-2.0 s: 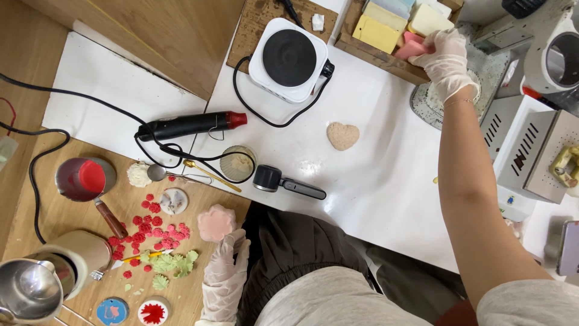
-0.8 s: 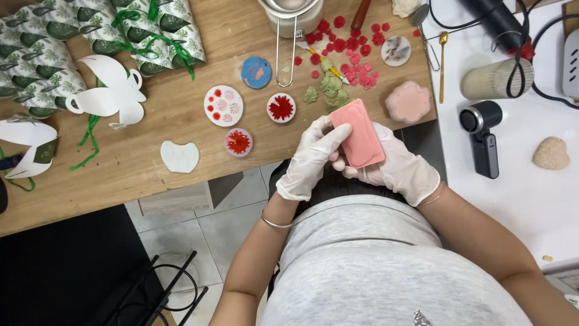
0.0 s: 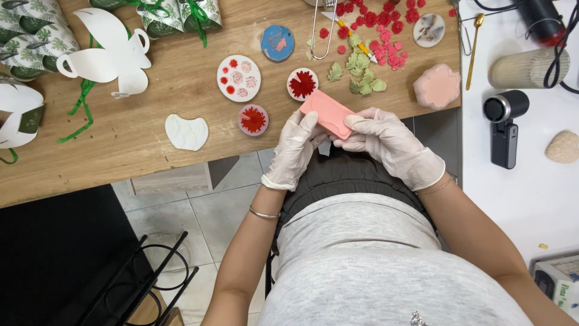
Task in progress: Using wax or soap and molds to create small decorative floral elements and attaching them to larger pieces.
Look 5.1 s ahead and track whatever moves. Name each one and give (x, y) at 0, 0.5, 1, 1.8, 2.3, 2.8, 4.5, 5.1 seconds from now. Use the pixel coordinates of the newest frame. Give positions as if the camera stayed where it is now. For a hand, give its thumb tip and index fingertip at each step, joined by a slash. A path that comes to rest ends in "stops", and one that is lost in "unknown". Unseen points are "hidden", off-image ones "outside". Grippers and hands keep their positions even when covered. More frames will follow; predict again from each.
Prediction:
pink rectangular wax tablet: (327, 114) (301, 131) (303, 130) (303, 122) (310, 119) (312, 118) (309, 114) (309, 114)
yellow craft knife: (358, 43) (358, 43) (344, 25) (381, 31) (394, 20) (385, 35) (362, 37) (362, 37)
green wax leaf: (336, 72) (336, 72) (336, 72) (336, 72) (336, 72) (336, 72) (352, 57) (353, 52)
left hand: (311, 114)/(317, 105) (265, 121)/(295, 113) (271, 123)/(290, 112) (285, 127)/(283, 121) (305, 132)/(275, 106) (303, 138)/(288, 108) (363, 53)/(349, 45) (366, 53)/(353, 53)
right hand: (353, 118)/(345, 121) (362, 57)/(364, 59) (351, 43)/(360, 41) (393, 42)/(398, 41) (399, 26)/(405, 31) (395, 45)/(401, 44) unknown

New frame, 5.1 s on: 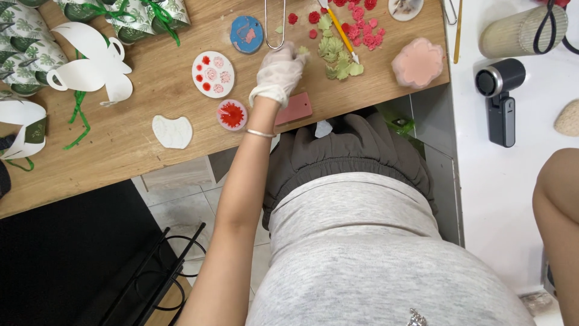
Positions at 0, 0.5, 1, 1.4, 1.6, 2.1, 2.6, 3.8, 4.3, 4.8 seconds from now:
green wax leaf: (302, 53) (257, 117) (245, 122) (240, 125) (240, 124) (238, 121) (238, 120) (231, 123) (228, 125) (215, 129)
green wax leaf: hidden hidden hidden hidden (276, 71) (269, 76) (257, 118) hidden (225, 119) (218, 120)
left hand: (304, 57)/(295, 57) (254, 119)/(257, 123) (241, 124)/(244, 126) (239, 125)/(242, 131) (236, 128)/(241, 130) (233, 127)/(237, 126) (234, 125)/(239, 124) (234, 129)/(236, 130) (231, 129)/(233, 127) (231, 144)/(215, 137)

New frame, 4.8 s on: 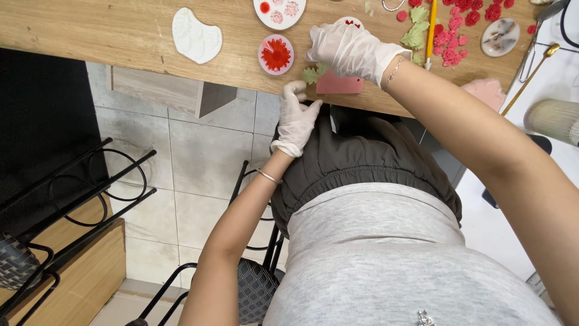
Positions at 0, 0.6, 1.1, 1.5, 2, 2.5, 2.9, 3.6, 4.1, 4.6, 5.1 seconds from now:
green wax leaf: (310, 75) (318, 78) (323, 86) (323, 87) (325, 87) (326, 89) stops
green wax leaf: (322, 68) (326, 73) (333, 80) (335, 83) (338, 82) (339, 84) (346, 80) stops
left hand: (317, 100)/(304, 83) (313, 92)/(313, 66) (321, 97)/(316, 78) (323, 100)/(318, 77) (326, 100)/(317, 83) (328, 101)/(317, 84) (328, 100)/(318, 83) (328, 100)/(319, 85) stops
right hand: (329, 58)/(312, 54) (329, 66)/(327, 58) (336, 74)/(332, 69) (342, 77)/(334, 72) (343, 78)/(334, 73) (347, 80)/(346, 72) (354, 86)/(356, 70) (358, 76)/(345, 57) (360, 76)/(349, 60) (362, 77)/(355, 64) (358, 75)/(356, 66)

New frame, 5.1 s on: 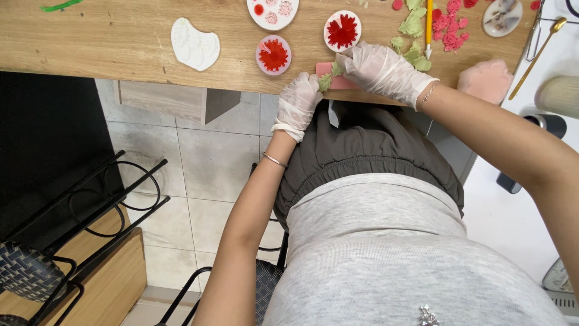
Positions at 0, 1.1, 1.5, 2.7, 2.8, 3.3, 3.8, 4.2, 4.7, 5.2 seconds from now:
green wax leaf: (337, 69) (341, 62) (337, 64) (331, 64) (330, 64) (326, 64) (326, 64) (327, 64) stops
right hand: (350, 66)/(347, 58) (361, 68)/(355, 56) (344, 70)/(346, 60) (337, 70)/(340, 62) (334, 66)/(337, 62) (331, 58)/(342, 53) (332, 61)/(340, 54) (333, 62)/(338, 55) (335, 58)/(342, 52) (338, 60)/(346, 56)

